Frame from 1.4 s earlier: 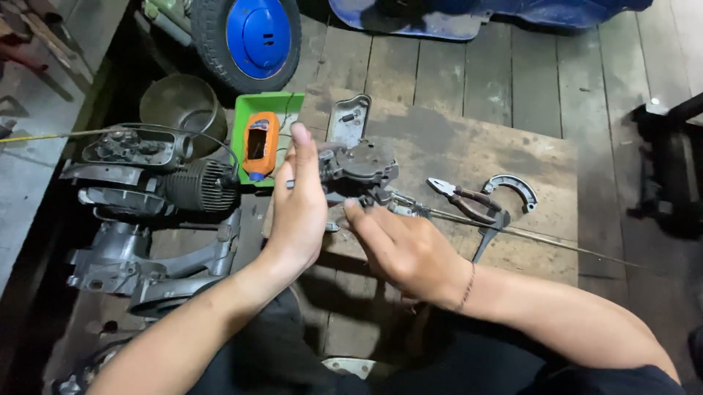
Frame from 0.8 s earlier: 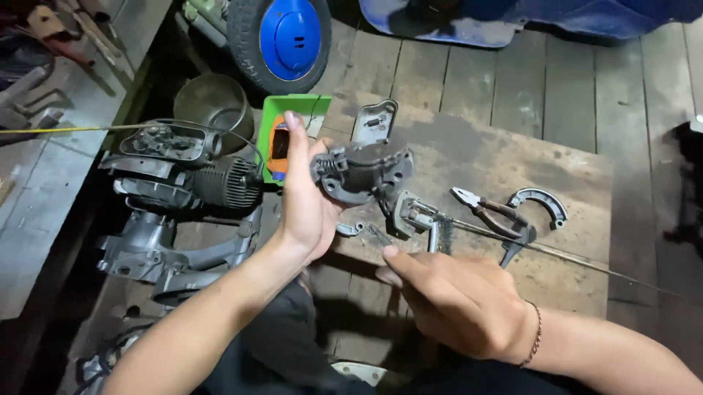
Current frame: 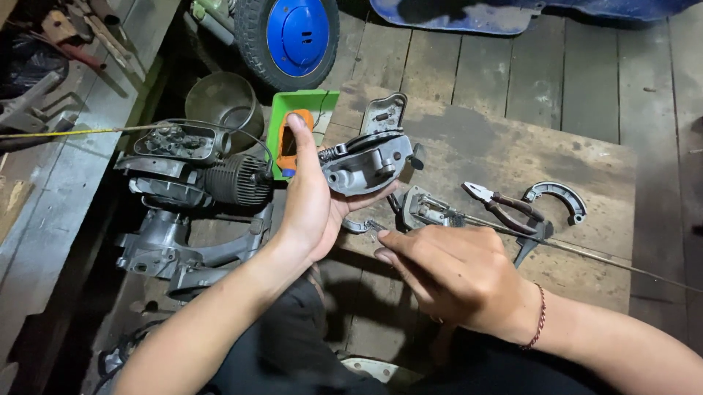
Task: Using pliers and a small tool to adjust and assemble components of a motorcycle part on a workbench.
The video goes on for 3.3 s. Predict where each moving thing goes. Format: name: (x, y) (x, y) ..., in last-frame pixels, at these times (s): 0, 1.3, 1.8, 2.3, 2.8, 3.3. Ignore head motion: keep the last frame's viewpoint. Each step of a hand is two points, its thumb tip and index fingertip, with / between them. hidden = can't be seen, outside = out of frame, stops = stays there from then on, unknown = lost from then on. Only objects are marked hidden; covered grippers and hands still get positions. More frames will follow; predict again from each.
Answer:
grey metal motorcycle part with spring: (367, 162) (389, 183) (396, 182) (396, 185) (394, 189) (390, 195)
small red-handled brush tool: (380, 233) (432, 264) (429, 312) (436, 311) (436, 323) (418, 316)
left hand: (290, 119)/(353, 118) (341, 138)/(354, 137) (373, 159)/(366, 182) (378, 169)/(372, 181) (379, 171)/(374, 180) (385, 174)/(383, 174)
right hand: (384, 254)/(384, 241) (419, 217)/(424, 201) (389, 226)/(407, 239) (393, 217)/(414, 243) (387, 235)/(413, 253) (384, 233)/(412, 249)

